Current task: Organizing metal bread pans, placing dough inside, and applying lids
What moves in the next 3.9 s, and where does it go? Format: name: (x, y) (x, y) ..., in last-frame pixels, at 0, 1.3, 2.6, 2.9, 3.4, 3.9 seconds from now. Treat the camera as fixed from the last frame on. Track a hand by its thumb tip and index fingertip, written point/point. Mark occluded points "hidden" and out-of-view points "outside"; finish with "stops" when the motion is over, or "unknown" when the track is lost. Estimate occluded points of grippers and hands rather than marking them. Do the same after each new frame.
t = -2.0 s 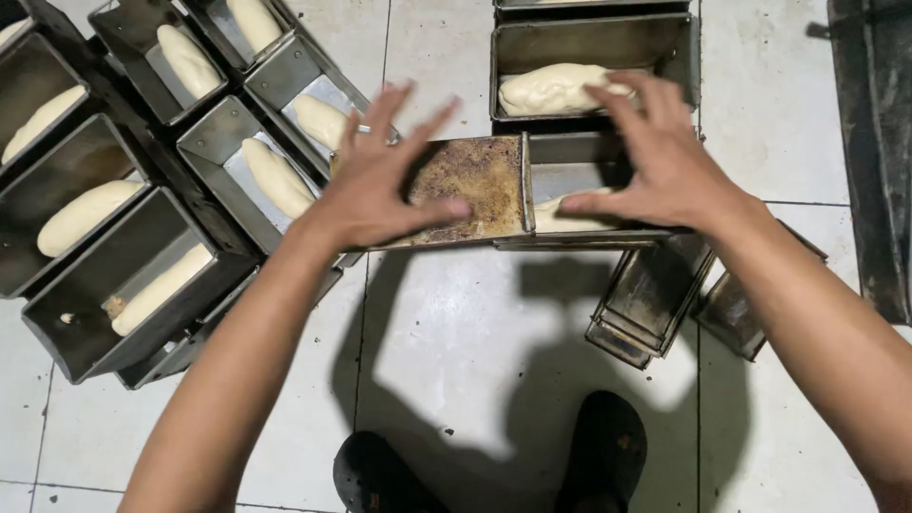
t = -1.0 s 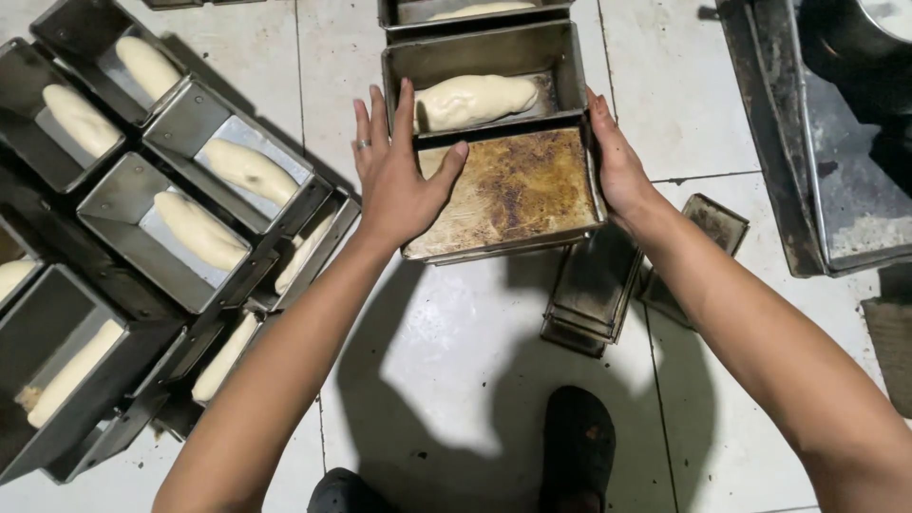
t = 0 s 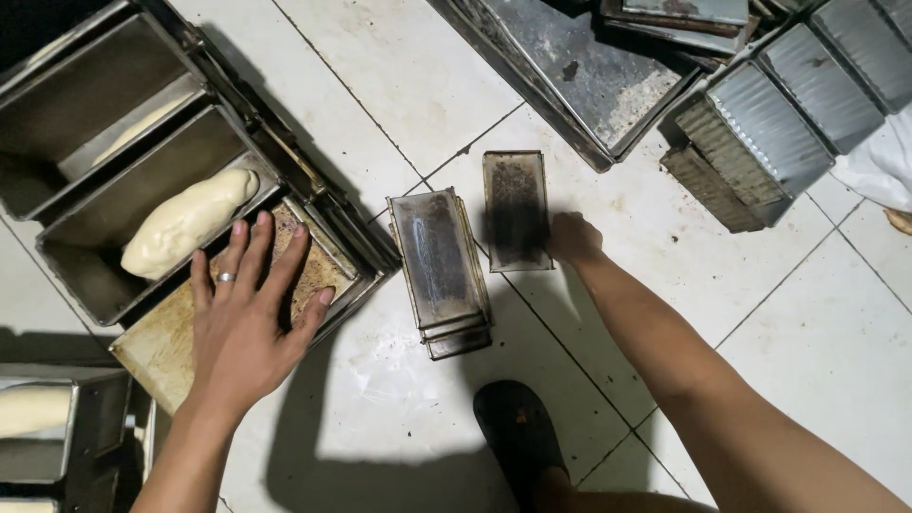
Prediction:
stained metal pan lid: (516, 211) outside outside outside outside outside
left hand: (329, 298)/(303, 230) (173, 359)/outside (81, 453)/(19, 308) (65, 450)/(8, 307) (62, 453)/(19, 296) (154, 402)/(77, 262)
right hand: (557, 239)/(561, 238) (155, 386)/(187, 407) (271, 303)/(188, 196) (276, 307)/(189, 198) (272, 307)/(182, 197) (268, 307)/(172, 193)

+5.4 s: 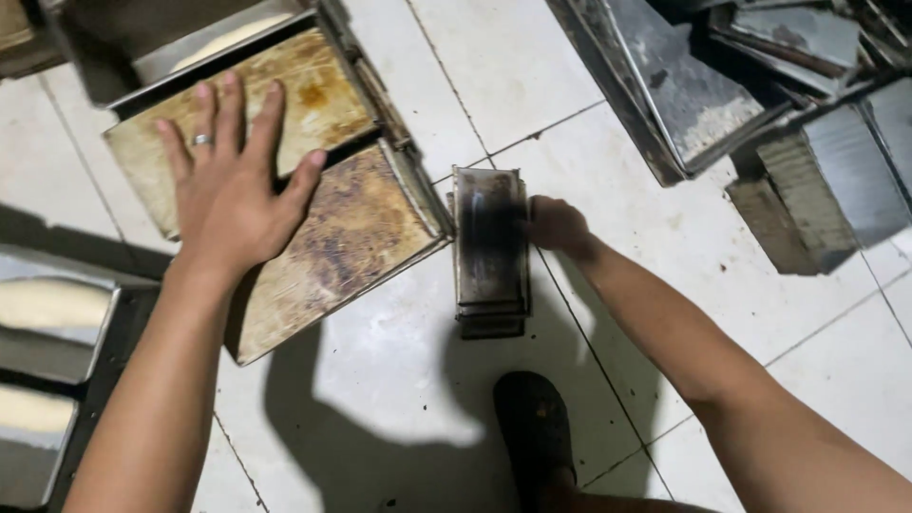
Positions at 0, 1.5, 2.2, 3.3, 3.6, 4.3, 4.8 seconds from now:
stained metal pan lid: (489, 238) (537, 153) (33, 217) (23, 178) (32, 184) (49, 181) (82, 174)
stained metal pan lid: hidden (541, 266) (540, 359) stops
left hand: (318, 158)/(276, 85) (291, 166)/(244, 82) outside/(121, 142) (61, 271)/(42, 91) (54, 276)/(48, 97) (108, 279)/(84, 84) (48, 200)/outside
right hand: (521, 224)/(536, 217) (540, 116)/(535, 133) (113, 220)/(80, 166) (325, 158)/(252, 18) (319, 172)/(249, 26) (315, 173)/(242, 30) (236, 68)/outside

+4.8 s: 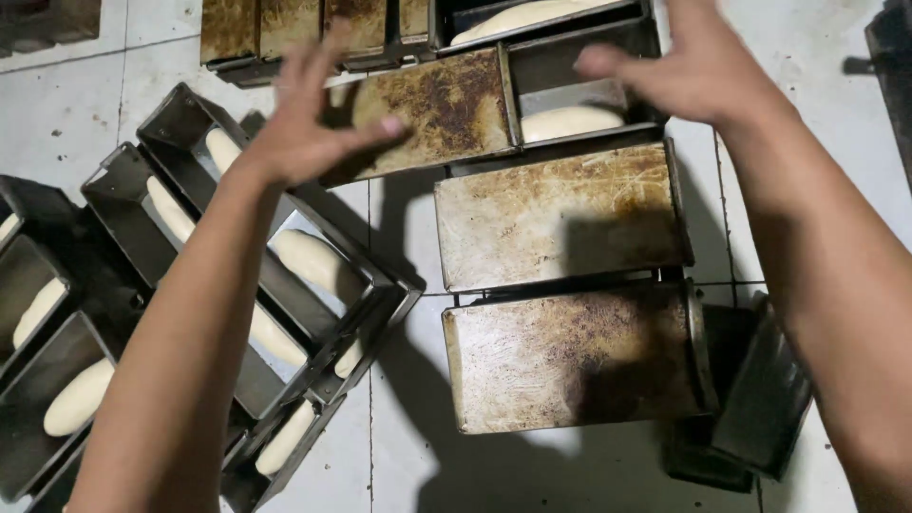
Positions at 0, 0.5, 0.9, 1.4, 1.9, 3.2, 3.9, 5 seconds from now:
stained metal pan lid: (410, 114) (520, 99) (528, 60) stops
stained metal pan lid: (762, 393) (762, 393) (762, 393) (714, 343) (738, 343) (282, 85) (316, 63) (425, 68)
left hand: (399, 127)/(348, 19) (498, 107)/(423, 50) (510, 77)/(468, 14) (517, 71)/(465, 18) (524, 64)/(473, 5) (381, 132)/outside (349, 132)/(428, 6) (488, 26)/(426, 2)
right hand: (578, 71)/outside (613, 27)/(594, 18) (696, 173)/(740, 148) (738, 336)/(735, 350) (689, 332)/(694, 337) (536, 84)/outside (539, 77)/outside outside/(642, 22)

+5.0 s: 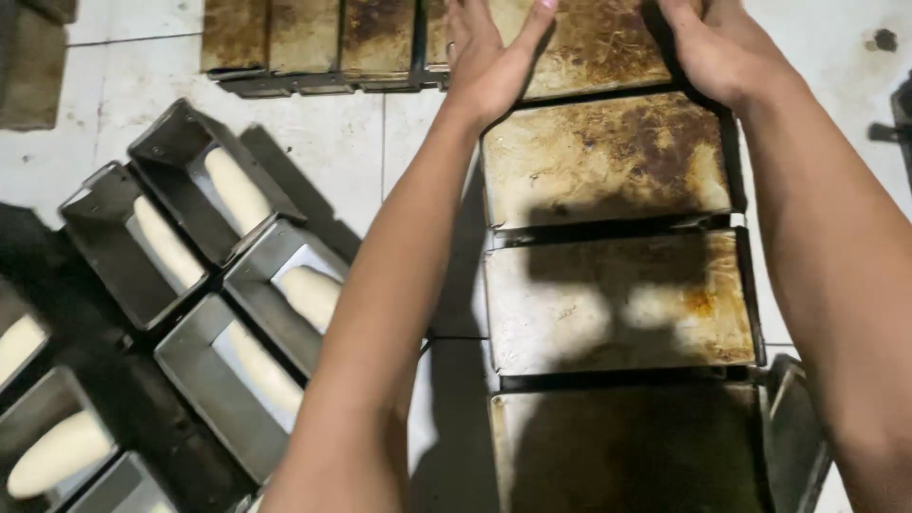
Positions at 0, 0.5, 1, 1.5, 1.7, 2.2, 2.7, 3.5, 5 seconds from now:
joined metal loaf pans with dough: (40, 413) (40, 413) (15, 318) (71, 259) (129, 211) (499, 23) (684, 45) (834, 12) (834, 12)
stained metal pan lid: (798, 435) (798, 435) (798, 435) (798, 435) (798, 435) (798, 435) (798, 435) (752, 292) outside
left hand: (548, 3)/outside (116, 224)/(56, 203) (21, 369)/(23, 367) (89, 346)/(82, 318) (122, 293)/(105, 271) (386, 126)/(384, 85) (512, 136)/(509, 67) (852, 218)/(842, 158) outside
right hand: outside/(688, 10) (267, 142)/(260, 82) (206, 247)/(253, 221) (239, 185)/(273, 183) (283, 143)/(312, 146) (629, 36)/(643, 54) (733, 100)/(724, 84) (739, 264)/(755, 257) outside

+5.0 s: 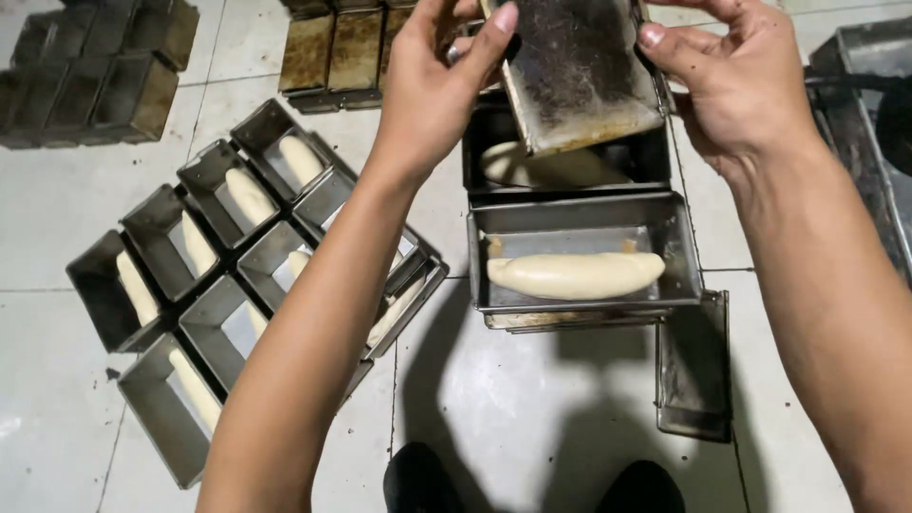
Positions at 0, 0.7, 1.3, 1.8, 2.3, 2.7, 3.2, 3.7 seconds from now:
stained metal pan lid: (581, 57) (326, 243) (348, 268) (354, 268) (367, 271) (378, 257) (535, 212) (530, 236)
left hand: (505, 24)/outside (339, 321)/(357, 139) (360, 340)/(410, 187) (357, 341)/(416, 198) (375, 347)/(428, 197) (332, 225)/(303, 144) (477, 151)/(438, 88) (639, 255)/(637, 151)
right hand: (651, 44)/outside (551, 289)/(520, 154) (558, 310)/(516, 174) (556, 304)/(515, 174) (551, 302)/(513, 168) (577, 242)/(580, 105) (680, 118)/(641, 78) (723, 138)/(703, 115)

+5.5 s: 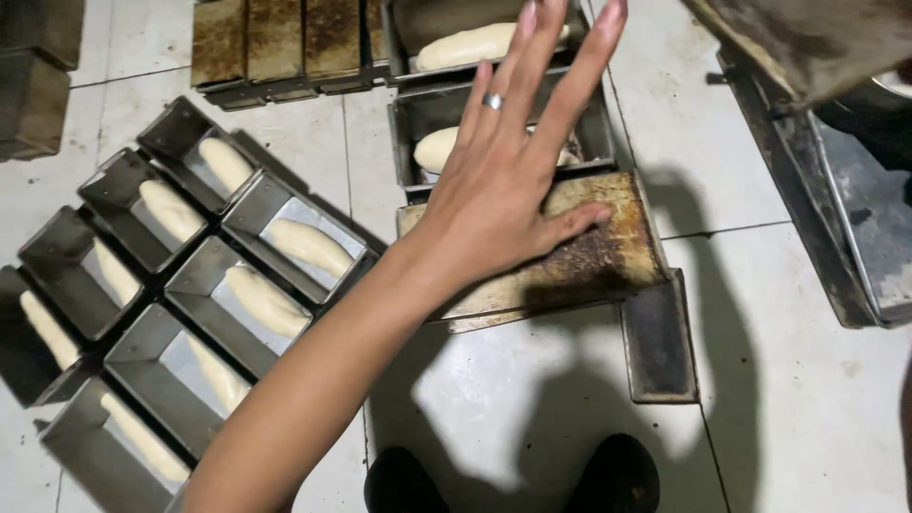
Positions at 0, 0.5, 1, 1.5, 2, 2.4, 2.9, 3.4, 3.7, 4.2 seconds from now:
stained metal pan lid: (805, 40) (316, 150) (315, 159) (318, 157) (348, 169) (341, 164) (352, 153) (343, 152) (350, 155) (352, 134)
left hand: (613, 217)/(600, 47) (356, 222)/(353, 64) (325, 224)/(359, 96) (330, 221)/(383, 93) (381, 249)/(383, 96) (190, 100)/(207, 74) (263, 117)/(190, 72) (268, 126)/(240, 72) (274, 133)/(230, 72) (270, 118)/(260, 80)
right hand: (779, 11)/(759, 8) (494, 153)/(490, 86) (527, 201)/(514, 70) (534, 215)/(500, 77) (524, 184)/(498, 70) (595, 23)/outside (594, 26)/outside (602, 38)/outside (593, 45)/outside (596, 50)/(591, 6)

